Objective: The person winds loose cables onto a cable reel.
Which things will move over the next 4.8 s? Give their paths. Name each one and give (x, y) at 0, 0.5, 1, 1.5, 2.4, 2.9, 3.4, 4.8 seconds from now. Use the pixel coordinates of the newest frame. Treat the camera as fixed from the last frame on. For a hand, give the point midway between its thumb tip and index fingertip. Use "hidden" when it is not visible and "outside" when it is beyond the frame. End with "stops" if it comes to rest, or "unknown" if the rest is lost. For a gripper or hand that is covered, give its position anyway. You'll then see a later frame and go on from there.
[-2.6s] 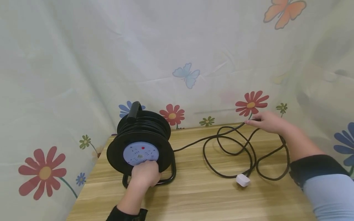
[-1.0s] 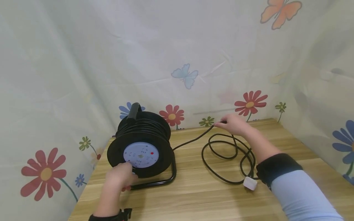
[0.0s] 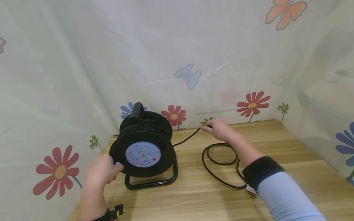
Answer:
black cable with white plug: (221, 160) (218, 163) (214, 165) (210, 164) (212, 167) (213, 167) (217, 162) (216, 158)
left hand: (121, 170) (119, 166) (120, 156) (133, 146) stops
right hand: (208, 130) (201, 133) (192, 137) (183, 139) (192, 144) (194, 143) (201, 139) (209, 137)

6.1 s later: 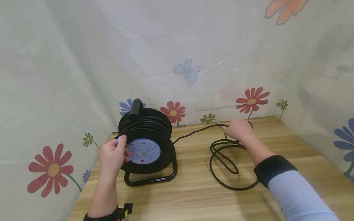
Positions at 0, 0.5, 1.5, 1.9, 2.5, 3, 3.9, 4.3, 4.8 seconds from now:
black cable reel with blue socket face: (144, 141) (144, 145) (143, 144) (143, 142) (143, 142) (144, 142) (148, 143) (151, 138) (151, 139)
black cable with white plug: (226, 151) (235, 151) (240, 151) (243, 150) (247, 149) stops
left hand: (131, 141) (131, 145) (130, 144) (131, 143) (131, 143) (131, 143) (136, 145) (144, 140) (154, 140)
right hand: (227, 130) (230, 124) (244, 128) unknown

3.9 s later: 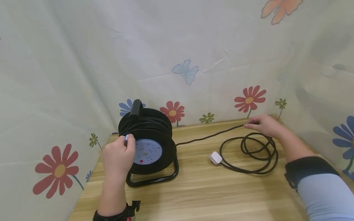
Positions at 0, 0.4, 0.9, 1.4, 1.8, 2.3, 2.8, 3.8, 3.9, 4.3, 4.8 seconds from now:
black cable with white plug: (247, 150) (245, 149) (245, 149) (244, 150) (242, 150) (239, 150) (236, 153) (229, 155) (229, 155) (227, 155) (224, 155)
left hand: (132, 142) (141, 137) (151, 137) (158, 137) (163, 137) (168, 138) (174, 143) (179, 148) (180, 149) (181, 153) (180, 159)
right hand: (246, 127) (245, 127) (242, 128) (238, 129) (234, 129) (228, 128) (223, 128) (207, 130) (205, 130) (198, 133) (191, 136)

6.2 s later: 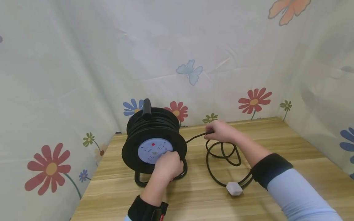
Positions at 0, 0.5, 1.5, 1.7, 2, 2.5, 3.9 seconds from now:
black cable with white plug: (226, 157) (226, 155) (243, 153) (248, 152) (256, 156) (264, 158) (261, 157)
left hand: (182, 164) (181, 164) (181, 164) (181, 164) (181, 164) (181, 164) (174, 167)
right hand: (208, 137) (230, 124) (252, 124) (253, 124) (256, 125) (253, 126) (244, 125)

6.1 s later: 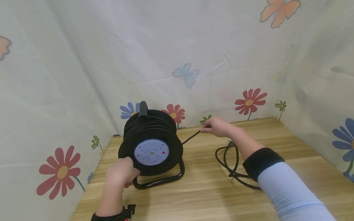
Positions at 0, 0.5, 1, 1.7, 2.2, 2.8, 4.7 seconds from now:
black cable with white plug: (235, 163) (231, 163) (226, 163) (221, 165) (222, 165) (229, 163) (234, 143)
left hand: (139, 174) (133, 170) (129, 167) (129, 159) stops
right hand: (205, 132) (199, 135) (194, 139) (186, 143) (188, 145) (206, 141) (250, 125)

